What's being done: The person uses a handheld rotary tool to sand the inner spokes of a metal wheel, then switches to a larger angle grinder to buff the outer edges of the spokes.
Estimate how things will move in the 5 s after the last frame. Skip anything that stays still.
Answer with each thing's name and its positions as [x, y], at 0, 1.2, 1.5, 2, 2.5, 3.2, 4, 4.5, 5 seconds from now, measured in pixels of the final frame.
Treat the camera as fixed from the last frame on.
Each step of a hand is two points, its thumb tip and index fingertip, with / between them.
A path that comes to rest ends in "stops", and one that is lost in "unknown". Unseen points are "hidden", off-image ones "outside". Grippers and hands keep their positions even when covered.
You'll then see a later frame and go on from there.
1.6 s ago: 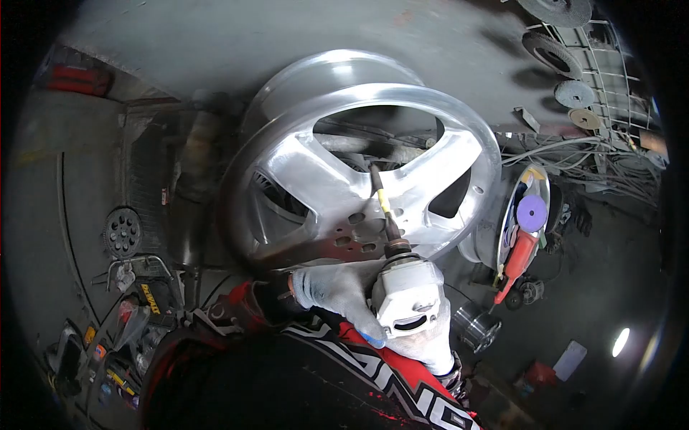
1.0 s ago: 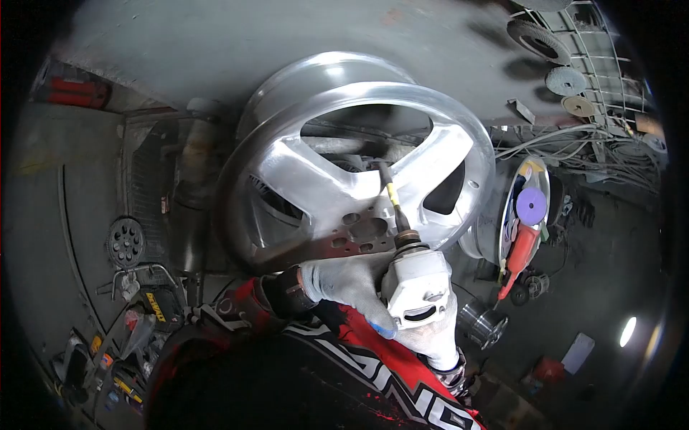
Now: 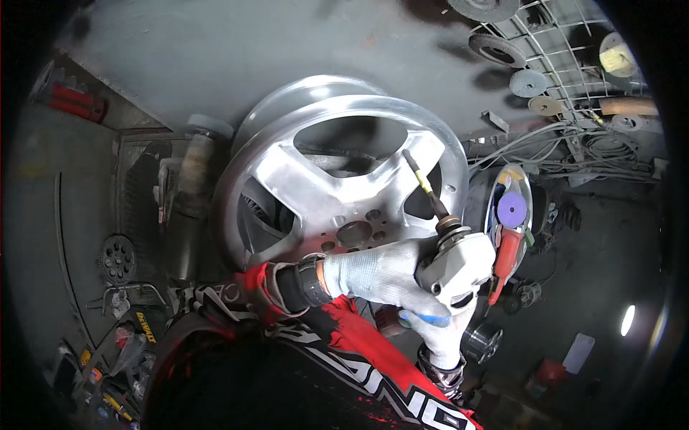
green DCA angle grinder with sanding bit: [456, 267] [503, 253] [510, 241] [514, 233] [503, 233] [478, 251] [512, 221] stops
left hand: [441, 320]/[463, 275] [537, 209]/[534, 213] [537, 193]/[535, 199] [534, 182]/[539, 180] [522, 182]/[530, 181] [490, 215]/[497, 204] [526, 161]/[530, 164] [527, 156]/[530, 165] [521, 166]/[526, 171]
right hand: [404, 311]/[444, 264] [534, 234]/[527, 197] [542, 222]/[523, 194] [536, 209]/[528, 176] [523, 208]/[521, 172] [475, 245]/[505, 198] [524, 189]/[515, 162] [527, 185]/[514, 163] [520, 194]/[513, 166]

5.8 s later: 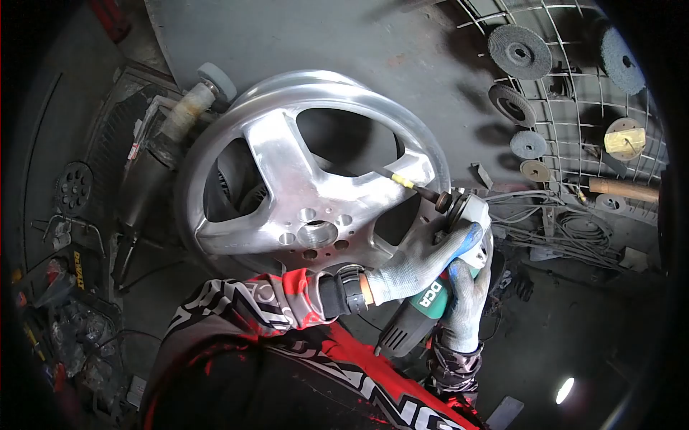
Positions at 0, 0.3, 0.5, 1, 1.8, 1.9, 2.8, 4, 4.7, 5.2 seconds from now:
green DCA angle grinder with sanding bit: [450, 271] [451, 268] [436, 274] [425, 272] [410, 276] [405, 277] [426, 265] [404, 274] [417, 269] [415, 279]
left hand: [470, 230]/[468, 226] [481, 229]/[481, 230] [459, 240]/[463, 234] [431, 252]/[442, 239] [406, 253]/[420, 245] [400, 259]/[415, 248] [436, 242]/[444, 239] [391, 269]/[408, 240] [409, 252]/[420, 240] [414, 274]/[426, 251]
right hand: [452, 261]/[478, 229] [458, 256]/[487, 227] [433, 268]/[473, 238] [403, 278]/[459, 246] [372, 281]/[443, 258] [365, 283]/[436, 260] [400, 270]/[462, 248] [362, 287]/[434, 256] [375, 283]/[448, 257] [383, 295]/[444, 263]

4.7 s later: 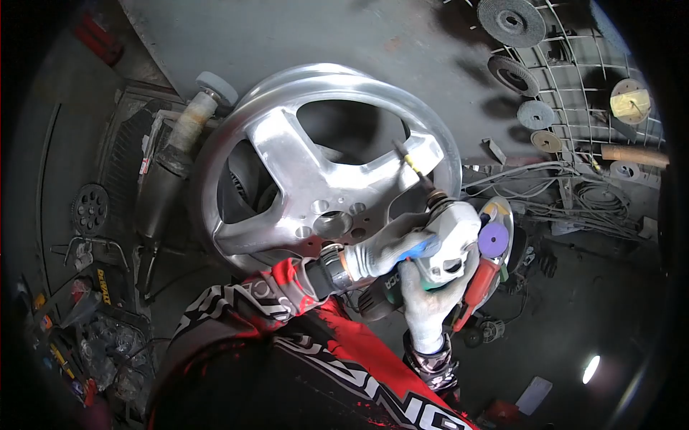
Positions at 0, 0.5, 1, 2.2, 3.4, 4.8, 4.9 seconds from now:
green DCA angle grinder with sanding bit: [436, 249] [435, 260] [444, 262] [455, 256] [386, 282] [443, 256] [441, 258]
left hand: [425, 233]/[437, 221] [433, 255]/[444, 231] [455, 252]/[455, 232] [481, 234]/[473, 220] [411, 275]/[403, 253] [455, 238]/[474, 225] [453, 241]/[473, 228]
right hand: [395, 267]/[466, 235] [404, 279]/[462, 242] [431, 269]/[474, 237] [464, 249]/[469, 221] [403, 279]/[401, 252] [463, 248]/[464, 225] [463, 249]/[460, 226]

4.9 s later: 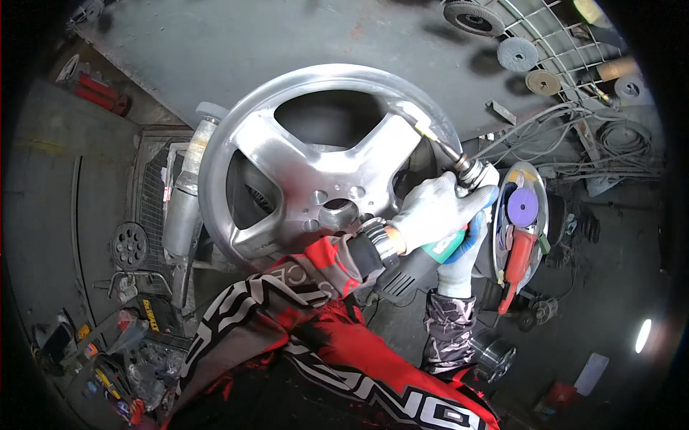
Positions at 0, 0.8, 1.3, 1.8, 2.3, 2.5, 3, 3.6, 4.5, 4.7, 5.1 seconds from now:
green DCA angle grinder with sanding bit: [454, 229] [450, 232] [427, 251] [404, 264] [414, 256] [403, 266] [409, 264] [450, 232] [439, 245] [463, 221] [445, 238]
left hand: [463, 207]/[482, 189] [472, 204]/[464, 195] [452, 219]/[450, 212] [425, 242]/[425, 228] [441, 232]/[430, 225] [432, 241]/[419, 227] [434, 242]/[429, 225] [471, 202]/[469, 188] [452, 223]/[462, 202] [481, 192]/[484, 176] [465, 197]/[464, 193]
right hand: [476, 215]/[469, 191] [471, 218]/[465, 198] [443, 240]/[454, 216] [407, 260]/[435, 233] [426, 250]/[431, 226] [422, 252]/[420, 229] [425, 253]/[430, 226] [470, 218]/[465, 197] [459, 232]/[455, 210] [474, 203]/[494, 179] [450, 226]/[473, 196]

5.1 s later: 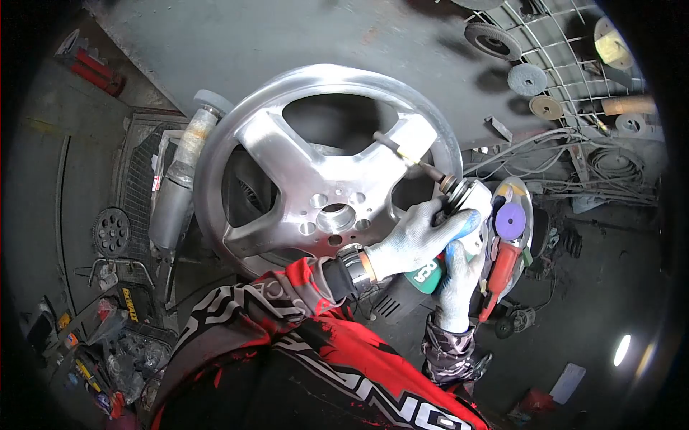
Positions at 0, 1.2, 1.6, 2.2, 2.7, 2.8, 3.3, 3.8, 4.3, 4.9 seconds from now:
green DCA angle grinder with sanding bit: [442, 250] [398, 274] [415, 263] [397, 273] [388, 278] [382, 280] [419, 264] [433, 253] [394, 276] [450, 243]
left hand: [466, 215]/[464, 209] [424, 254]/[416, 243] [448, 249]/[444, 233] [420, 257]/[423, 242] [417, 253]/[412, 250] [411, 257]/[403, 253] [451, 242]/[433, 235] [456, 230]/[450, 222] [418, 249]/[404, 241] [480, 216]/[452, 212]
right hand: [448, 240]/[470, 212] [403, 266]/[433, 239] [424, 254]/[450, 230] [401, 265]/[438, 241] [390, 271]/[423, 250] [386, 274]/[415, 251] [429, 254]/[447, 231] [441, 245]/[463, 220] [414, 265]/[413, 239] [465, 231]/[460, 210]

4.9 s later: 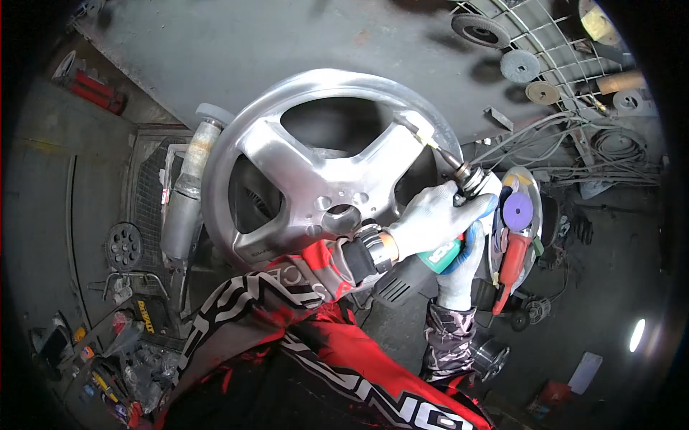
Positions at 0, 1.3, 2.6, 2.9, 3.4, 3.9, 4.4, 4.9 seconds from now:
green DCA angle grinder with sanding bit: [454, 236] [454, 232] [398, 264] [389, 271] [442, 234] stops
left hand: [481, 207]/[454, 205] [462, 220]/[475, 193] [413, 247]/[423, 236] [413, 242]/[414, 235] [465, 195]/[471, 196] [466, 207]/[471, 205] [471, 202]/[472, 202] [472, 205]/[469, 207]
right hand: [469, 223]/[463, 203] [458, 223]/[483, 194] [389, 263]/[442, 237] [391, 262]/[430, 235] [444, 221]/[480, 200] [444, 231]/[478, 209] [450, 227]/[483, 205] [450, 230]/[481, 207]

